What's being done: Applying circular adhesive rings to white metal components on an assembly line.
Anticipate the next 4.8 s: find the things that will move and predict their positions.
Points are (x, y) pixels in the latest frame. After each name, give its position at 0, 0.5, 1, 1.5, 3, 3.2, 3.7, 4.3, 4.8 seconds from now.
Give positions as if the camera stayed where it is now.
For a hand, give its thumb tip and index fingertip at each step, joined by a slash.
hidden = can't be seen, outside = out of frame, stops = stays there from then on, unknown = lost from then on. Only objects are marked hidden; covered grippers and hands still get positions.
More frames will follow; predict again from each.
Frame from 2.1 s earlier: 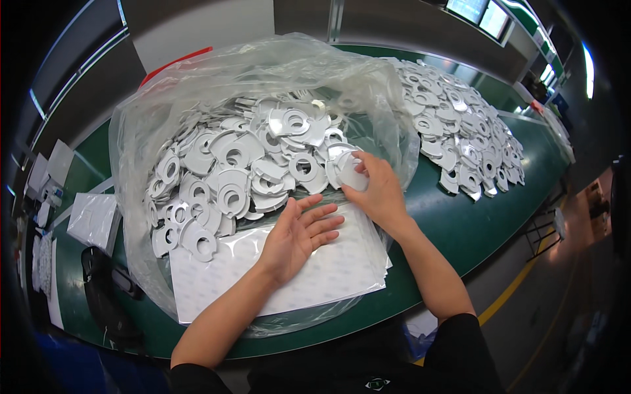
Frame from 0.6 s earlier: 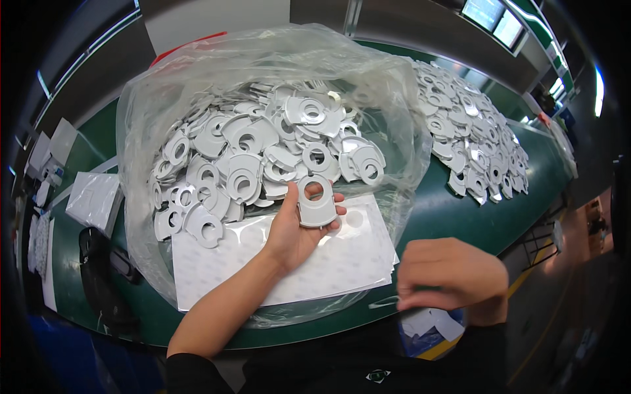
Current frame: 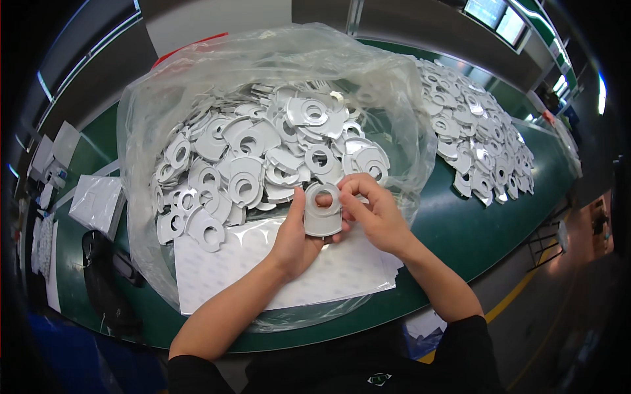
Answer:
white metal plate with round hole: (322, 210) (322, 211) (321, 211) (321, 212) (331, 221) (329, 221) (332, 225) (385, 149) hidden
translucent adhesive ring: (323, 198) (322, 200) (322, 200) (320, 201) (332, 210) (331, 211) (334, 215) (393, 142) hidden
left hand: (293, 186)/(338, 199) (294, 187)/(335, 200) (293, 187)/(337, 202) (322, 205)/(335, 205) (290, 187)/(345, 216) (290, 185)/(343, 219) (300, 185)/(344, 224) (321, 189)/(340, 192) (254, 198)/(226, 192)
right hand: (343, 197)/(343, 200) (339, 200)/(338, 202) (338, 201)/(337, 202) (336, 204)/(337, 204) (337, 220)/(354, 202) (345, 213)/(351, 202) (344, 199)/(357, 205) (410, 152)/(402, 153) (353, 215)/(354, 204)

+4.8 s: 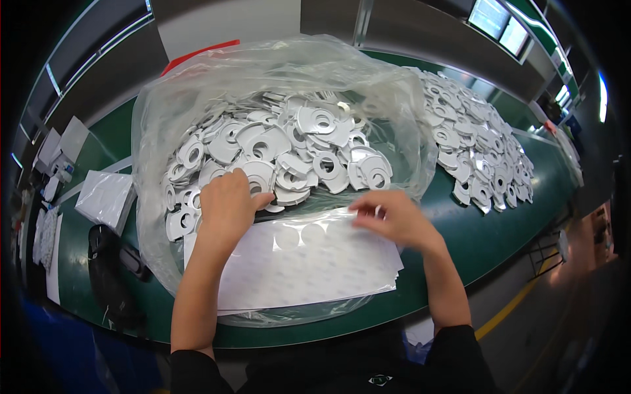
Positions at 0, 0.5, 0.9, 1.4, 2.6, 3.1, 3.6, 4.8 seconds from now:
white metal plate with round hole: (256, 180) (284, 182) (329, 207) (320, 207) (329, 213) (328, 213) (328, 213) (341, 226)
translucent adhesive ring: hidden hidden hidden (357, 246) (329, 203) (328, 203) (326, 203) (344, 214)
left hand: (265, 199)/(238, 193) (299, 179)/(287, 181) (303, 182)/(335, 193) (294, 189)/(329, 193) (302, 187)/(342, 203) (303, 187)/(340, 203) (332, 206)/(337, 205) (317, 196)/(353, 208)
right hand: (359, 219)/(360, 209) (351, 263)/(347, 244) (353, 265)/(352, 252) (369, 242)/(375, 230) (345, 201)/(360, 198) (345, 202)/(358, 200) (345, 209)/(351, 203) (340, 211)/(362, 214)

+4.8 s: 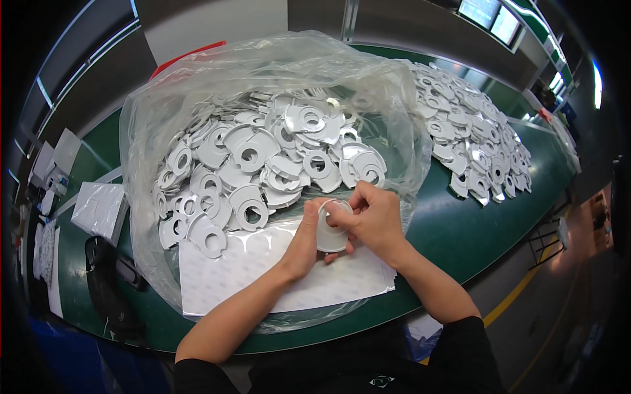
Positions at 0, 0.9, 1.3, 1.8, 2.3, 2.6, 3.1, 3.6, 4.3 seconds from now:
white metal plate with round hole: (248, 207) (248, 207) (248, 207) (249, 207) (304, 200) (307, 206) (314, 211) stops
translucent adhesive ring: hidden hidden hidden hidden hidden (331, 244) (326, 186) (320, 190) (313, 200)
left hand: (304, 197)/(343, 207) (317, 195)/(345, 202) (239, 214)/(251, 185) (239, 214)/(240, 183) (294, 177)/(313, 180) (279, 188)/(315, 190) (287, 188)/(326, 197) stops
right hand: (329, 211)/(352, 213) (353, 187)/(358, 197) (396, 158)/(392, 152) (342, 242)/(345, 220) (341, 245)/(344, 226) (347, 243)/(350, 233) (340, 191)/(339, 192) (340, 186)/(336, 188) (327, 201)/(328, 203)

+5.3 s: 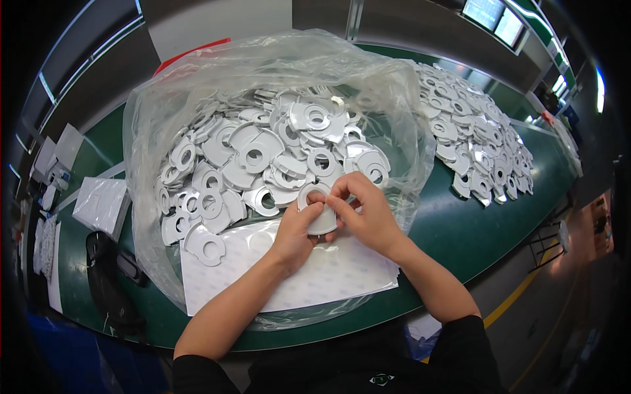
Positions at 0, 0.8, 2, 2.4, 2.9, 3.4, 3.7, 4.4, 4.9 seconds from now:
white metal plate with round hole: (318, 210) (328, 217) (356, 175) hidden hidden hidden hidden hidden hidden
white metal plate with round hole: (205, 245) (205, 245) (205, 245) (214, 250) (251, 206) (312, 210) (313, 212) (319, 213) (318, 215)
translucent adhesive ring: (315, 199) (328, 206) (366, 162) hidden hidden hidden hidden hidden hidden
translucent adhesive ring: hidden hidden hidden hidden hidden hidden hidden (328, 196) (317, 204)
left hand: (321, 202)/(327, 202) (313, 196)/(335, 196) (322, 190)/(331, 178) (214, 271)/(226, 240) (281, 226)/(257, 198) (290, 187)/(317, 194) (302, 198)/(319, 200) (290, 190)/(332, 199) (290, 190)/(335, 200)
right hand: (330, 202)/(333, 198) (336, 194)/(339, 199) (385, 154)/(381, 158) (388, 189)/(385, 176) (356, 274)/(357, 261) (354, 277)/(356, 265) (353, 279)/(358, 268) (349, 196)/(349, 200) (333, 204)/(334, 206)

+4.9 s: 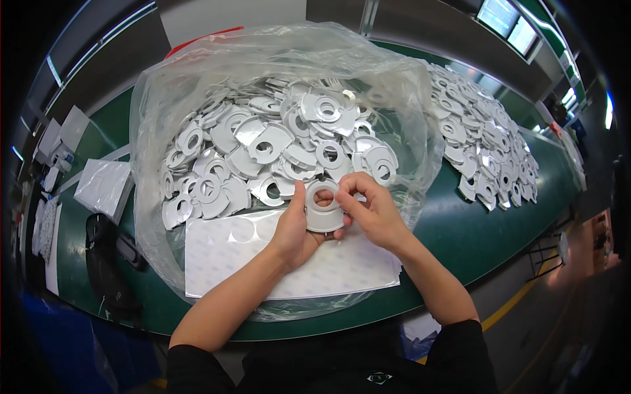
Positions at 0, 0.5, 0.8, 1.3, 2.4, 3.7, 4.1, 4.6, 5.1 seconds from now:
white metal plate with round hole: (323, 207) (324, 206) (322, 209) (321, 208) (322, 208) (334, 221) (328, 219) (334, 216) hidden
translucent adhesive ring: (323, 196) (325, 193) (336, 180) (321, 196) (319, 197) (337, 208) (330, 207) (337, 205) hidden
left hand: (297, 180)/(341, 193) (295, 180)/(336, 192) (308, 191)/(330, 194) (290, 181)/(334, 195) (321, 194)/(330, 200) (300, 185)/(350, 212) (296, 180)/(342, 209) (308, 182)/(353, 199) (254, 164)/(265, 145)
right hand: (339, 197)/(340, 199) (342, 191)/(340, 194) (352, 180)/(347, 184) (339, 195)/(340, 199) (335, 201)/(337, 202) (331, 212)/(359, 204) (346, 211)/(356, 204) (354, 191)/(358, 192) (409, 150)/(405, 144)

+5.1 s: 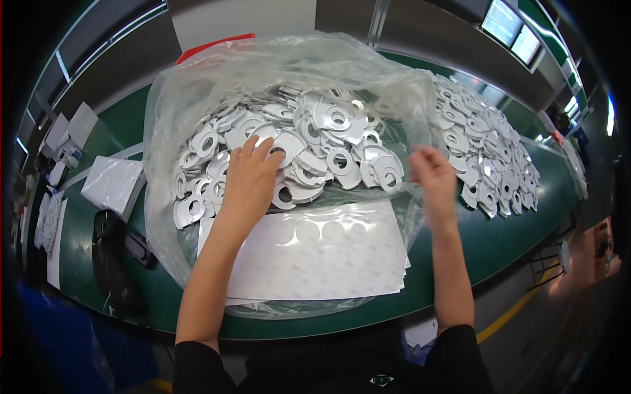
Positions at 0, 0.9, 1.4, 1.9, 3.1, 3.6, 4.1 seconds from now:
white metal plate with round hole: (284, 149) (323, 203) (331, 204) stops
translucent adhesive ring: hidden hidden (360, 234) (333, 198) stops
left hand: (268, 168)/(279, 151) (295, 182)/(323, 191) (304, 181)/(341, 189) (308, 184)/(346, 197) (307, 184)/(343, 200) (306, 184)/(340, 200) (307, 184)/(345, 196)
right hand: (415, 159)/(412, 153) (352, 261)/(345, 239) (370, 235)/(373, 233) (348, 197)/(348, 199) (346, 199)/(346, 200) (344, 200)/(346, 202) (348, 198)/(344, 190)

